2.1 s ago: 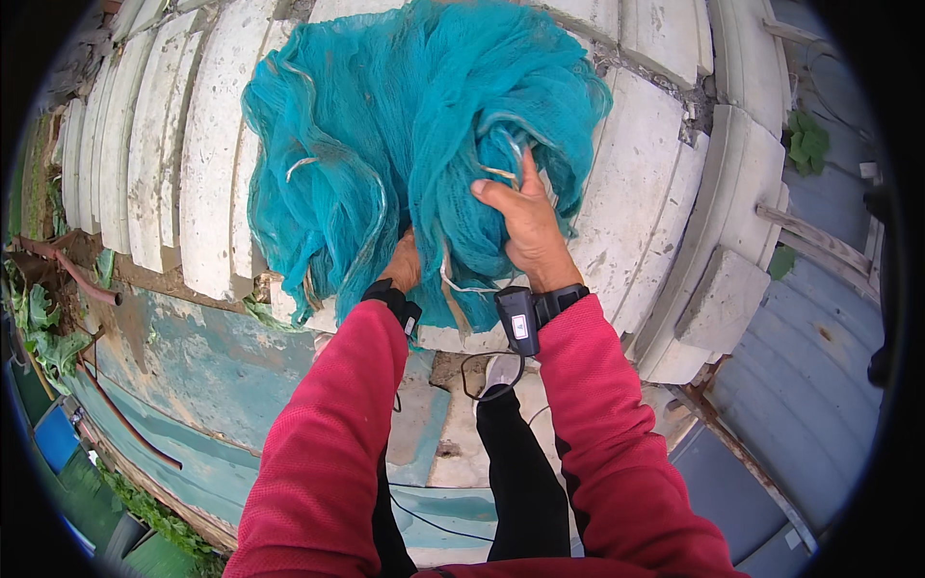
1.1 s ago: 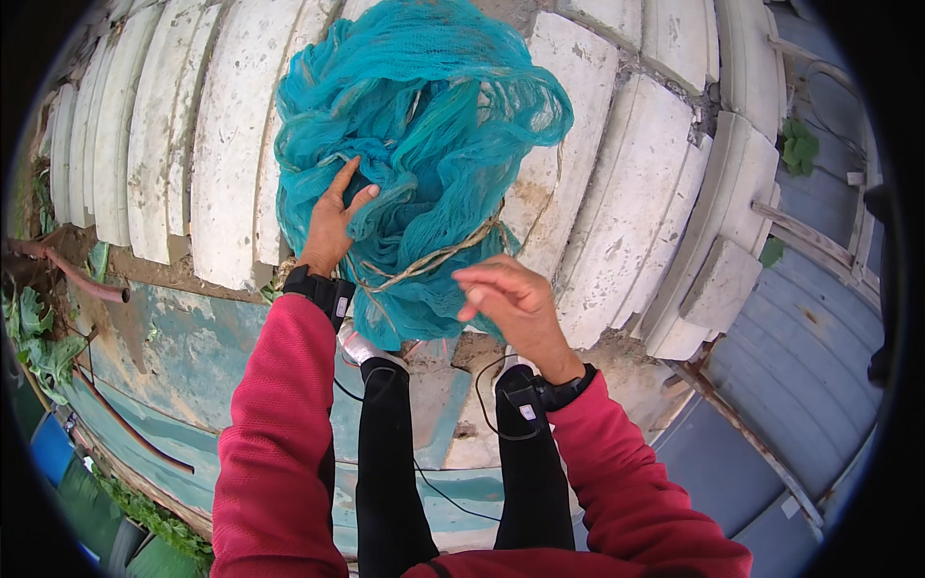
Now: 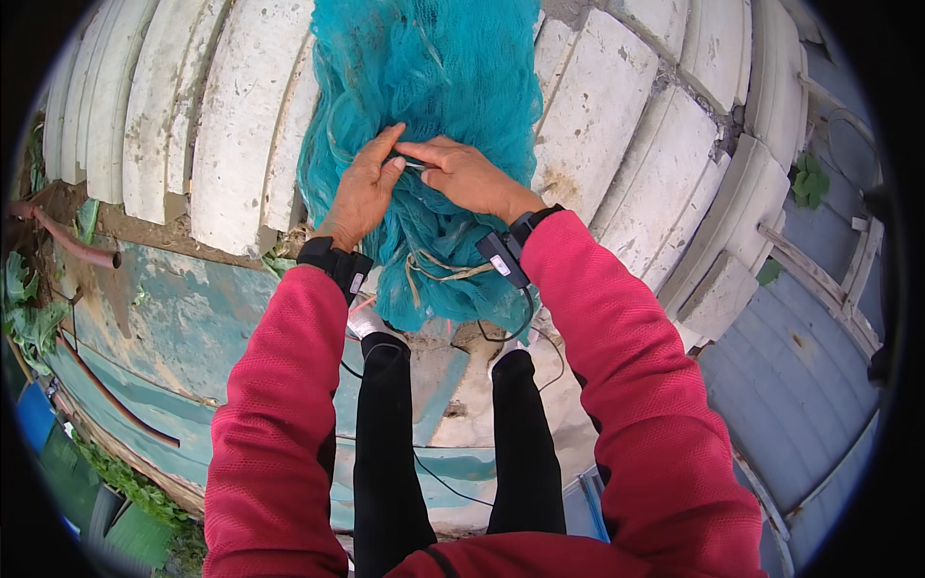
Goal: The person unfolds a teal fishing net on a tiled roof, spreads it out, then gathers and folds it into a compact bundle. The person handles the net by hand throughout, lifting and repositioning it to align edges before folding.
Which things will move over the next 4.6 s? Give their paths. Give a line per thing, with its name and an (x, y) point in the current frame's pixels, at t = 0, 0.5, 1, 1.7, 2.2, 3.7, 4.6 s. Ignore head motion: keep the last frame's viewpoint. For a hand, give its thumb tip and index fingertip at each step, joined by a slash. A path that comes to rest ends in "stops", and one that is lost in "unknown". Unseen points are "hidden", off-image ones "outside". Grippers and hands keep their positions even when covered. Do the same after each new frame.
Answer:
teal fishing net: (426, 137) (427, 162) (422, 180) (423, 199) (424, 170) (436, 192) (434, 137)
left hand: (404, 161)/(403, 128) (414, 157)/(389, 121) (381, 184)/(381, 134) (387, 198)/(392, 153) (374, 235)/(376, 211) (424, 305)/(440, 301) (388, 132)/(398, 133)
right hand: (425, 177)/(402, 148) (474, 325)/(484, 304) (506, 341)/(501, 312) (467, 341)/(459, 325) (520, 112)/(477, 118) (461, 193)/(434, 125) (445, 207)/(463, 133)

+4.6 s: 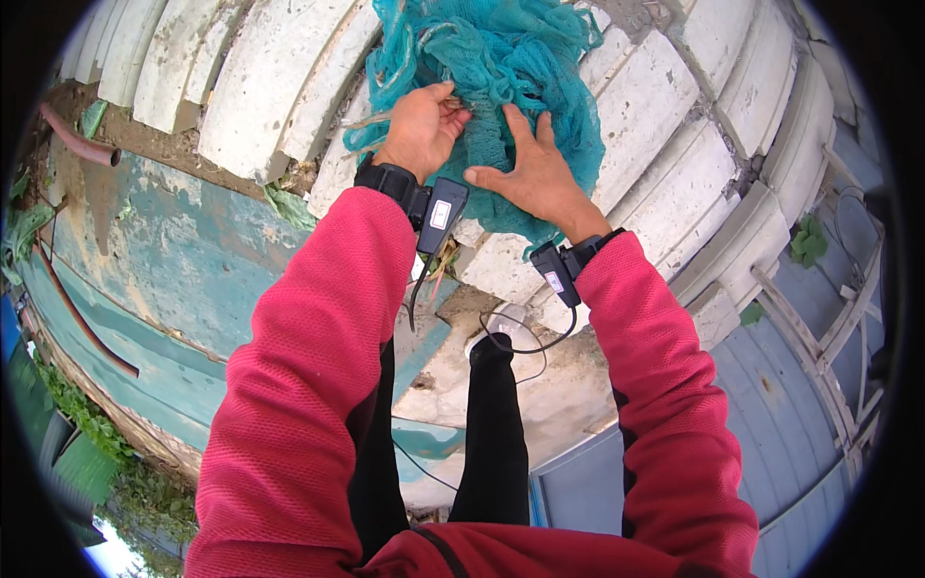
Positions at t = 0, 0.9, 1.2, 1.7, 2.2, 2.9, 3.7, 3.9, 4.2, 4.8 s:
teal fishing net: (488, 98) (486, 88) (488, 80) (483, 102) (470, 95) (472, 104) (478, 109) (481, 112) (490, 127) (527, 177)
left hand: (444, 82)/(453, 86) (459, 134)/(386, 81) (500, 144)/(463, 74) (457, 146)/(422, 109) (458, 149)/(430, 112) (462, 171)/(443, 116) (467, 193)/(495, 108) (470, 169)/(489, 98) (466, 157)/(475, 113) (495, 214)/(492, 176)
right hand: (484, 168)/(515, 104) (503, 143)/(509, 120) (511, 143)/(518, 131) (609, 76)/(600, 79) (454, 86)/(440, 51) (490, 100)/(485, 73) (517, 154)/(497, 137) (508, 132)/(495, 118) (611, 190)/(608, 159) (556, 241)/(585, 198)

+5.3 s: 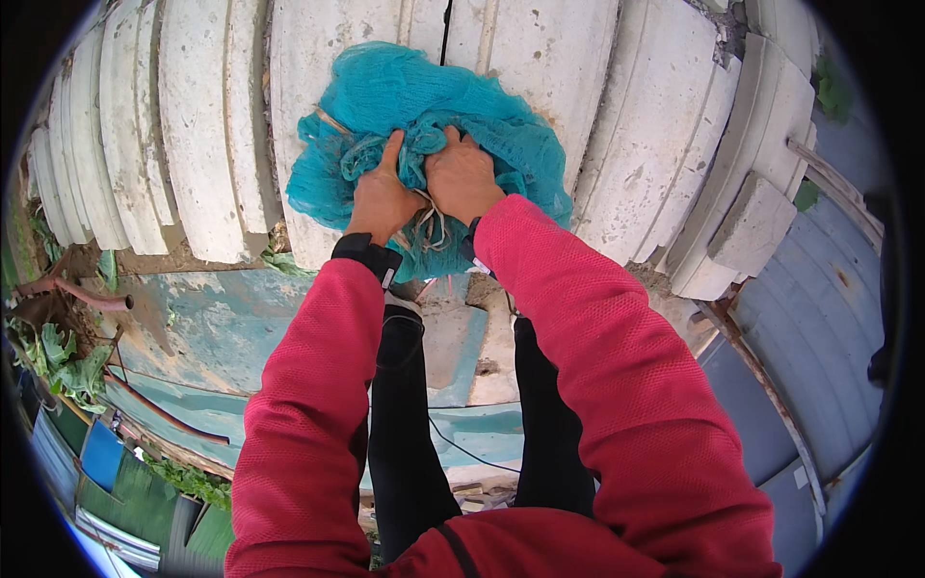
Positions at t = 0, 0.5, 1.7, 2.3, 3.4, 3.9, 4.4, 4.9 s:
teal fishing net: (426, 147) (448, 187) (194, 559) (235, 534) (306, 569) (295, 569) (267, 574) (227, 543)
left hand: (422, 202)/(396, 136) (379, 228)/(373, 195) outside/(237, 576) (274, 553)/(269, 547) outside/(333, 575) outside/(318, 576) outside (243, 557)/(241, 553)
right hand: (438, 181)/(438, 168) (626, 282)/(633, 246) (710, 407)/(710, 365) (589, 512)/(594, 460) (152, 477)/(148, 456) (148, 457)/(146, 442) (136, 452)/(134, 440) (138, 485)/(136, 474)

